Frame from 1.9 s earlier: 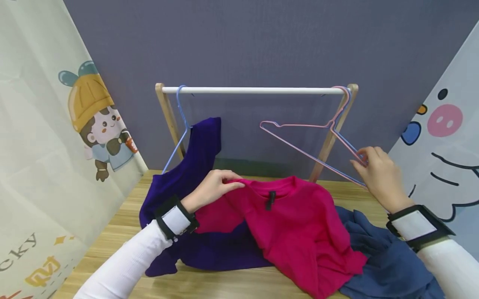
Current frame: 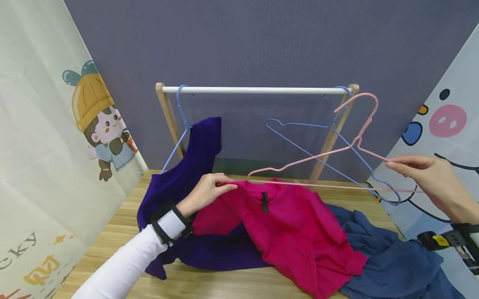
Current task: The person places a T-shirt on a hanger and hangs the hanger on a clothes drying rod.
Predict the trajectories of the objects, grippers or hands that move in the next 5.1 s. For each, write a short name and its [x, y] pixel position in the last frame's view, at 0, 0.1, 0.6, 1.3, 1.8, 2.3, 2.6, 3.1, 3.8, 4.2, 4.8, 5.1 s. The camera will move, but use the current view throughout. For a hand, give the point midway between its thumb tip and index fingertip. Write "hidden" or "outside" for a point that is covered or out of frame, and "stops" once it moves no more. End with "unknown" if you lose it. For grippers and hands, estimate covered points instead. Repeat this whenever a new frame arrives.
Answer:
magenta T-shirt: [296, 231] [296, 231] [294, 231] [296, 232] [297, 234] [297, 233] [298, 233] [297, 234] [297, 237] [296, 236] [286, 239] [285, 239]
pink wire hanger: [350, 162] [350, 164] [347, 169] [329, 176] [302, 181] [285, 182] [270, 181] [260, 183] [252, 191] stops
left hand: [238, 188] [238, 189] [239, 191] [243, 194] [246, 196] [250, 192] [256, 189] [257, 187] [247, 195] stops
right hand: [394, 162] [393, 166] [389, 168] [372, 177] [340, 182] [319, 185] [305, 187] [294, 189] [327, 199] [304, 203] [267, 197] [271, 203]

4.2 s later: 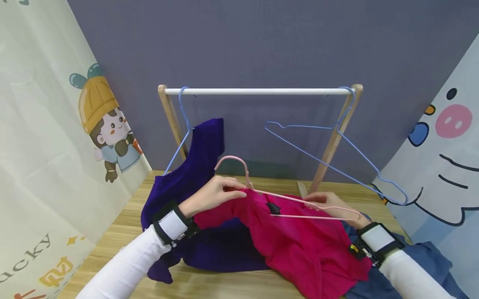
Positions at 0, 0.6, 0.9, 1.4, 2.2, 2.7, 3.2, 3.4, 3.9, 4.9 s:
magenta T-shirt: [299, 238] [289, 241] [288, 241] [295, 238] [301, 239] [304, 236] [303, 235] [303, 234] [300, 237] [303, 234]
pink wire hanger: [252, 190] [253, 190] [253, 190] [251, 189] [246, 194] [246, 192] [255, 188] [256, 187] [257, 186] [283, 178]
right hand: [308, 204] [270, 198] [274, 204] [295, 206] [328, 211] [331, 199] [308, 199] [304, 200] [307, 209] [335, 203]

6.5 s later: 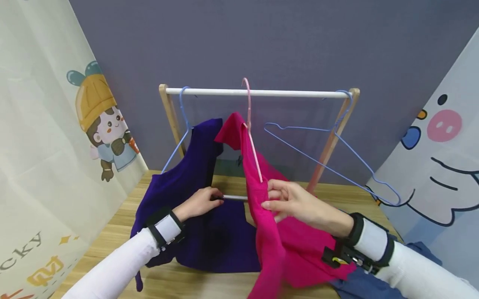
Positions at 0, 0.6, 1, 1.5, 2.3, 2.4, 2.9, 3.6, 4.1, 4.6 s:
magenta T-shirt: [277, 228] [252, 207] [238, 207] [236, 216] [242, 216] [245, 210] stops
pink wire hanger: [251, 137] [230, 111] [221, 120] [222, 132] stops
slate blue T-shirt: [382, 278] [382, 278] [382, 278] [382, 278] [382, 278] [382, 278] [382, 278] [372, 252] [374, 254] [376, 253]
left hand: [224, 200] [213, 209] [207, 209] [208, 206] [227, 171] [240, 167] [300, 186] [305, 222] [292, 229] [280, 233]
right hand: [265, 205] [239, 167] [223, 172] [221, 183] [255, 197] [269, 202] [319, 226] [328, 268] [329, 265] [328, 258]

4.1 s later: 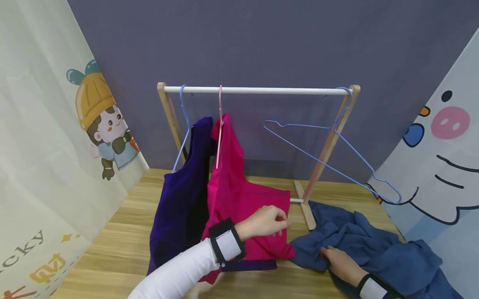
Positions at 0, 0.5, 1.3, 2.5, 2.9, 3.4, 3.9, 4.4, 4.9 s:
slate blue T-shirt: [374, 253] [375, 253] [350, 255] [311, 242] [307, 246] [300, 249] [299, 245] [306, 236] [306, 239]
left hand: [292, 229] [279, 232] [271, 225] [262, 198] [262, 196] [259, 193] [253, 190] [247, 189] [253, 194]
right hand: [330, 265] [329, 258] [321, 212] [297, 194] [290, 201] [289, 231] [304, 236] [322, 200] [318, 191]

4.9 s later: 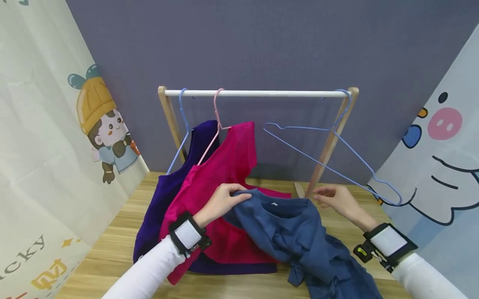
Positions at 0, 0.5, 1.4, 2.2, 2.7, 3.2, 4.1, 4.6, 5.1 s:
light blue wire hanger: [330, 148] [330, 148] [337, 140] [357, 182] [348, 191] [324, 196] [295, 195] [283, 196] [275, 194]
left hand: [253, 196] [253, 199] [253, 201] [247, 199] [248, 201] [254, 208] [263, 201] [270, 198] [272, 193]
right hand: [319, 193] [360, 147] [367, 148] [393, 183] [383, 193] [359, 195] [330, 197] [314, 199] [309, 193]

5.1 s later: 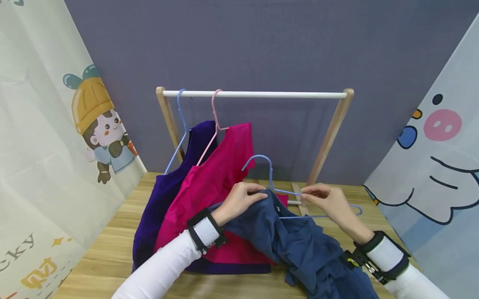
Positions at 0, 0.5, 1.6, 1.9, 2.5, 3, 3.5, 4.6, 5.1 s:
slate blue T-shirt: [301, 246] [294, 247] [297, 240] [298, 235] [308, 231] [307, 233] [308, 233] [308, 233] [311, 236]
light blue wire hanger: [272, 194] [268, 189] [257, 188] [256, 188] [256, 190] [268, 189] [272, 188] [296, 178] [298, 181]
left hand: [269, 193] [265, 190] [254, 189] [251, 192] [254, 195] [265, 192] [269, 191] [260, 190] [256, 186]
right hand: [305, 193] [291, 225] [322, 232] [343, 221] [354, 193] [329, 186] [321, 192] [344, 196] [355, 219]

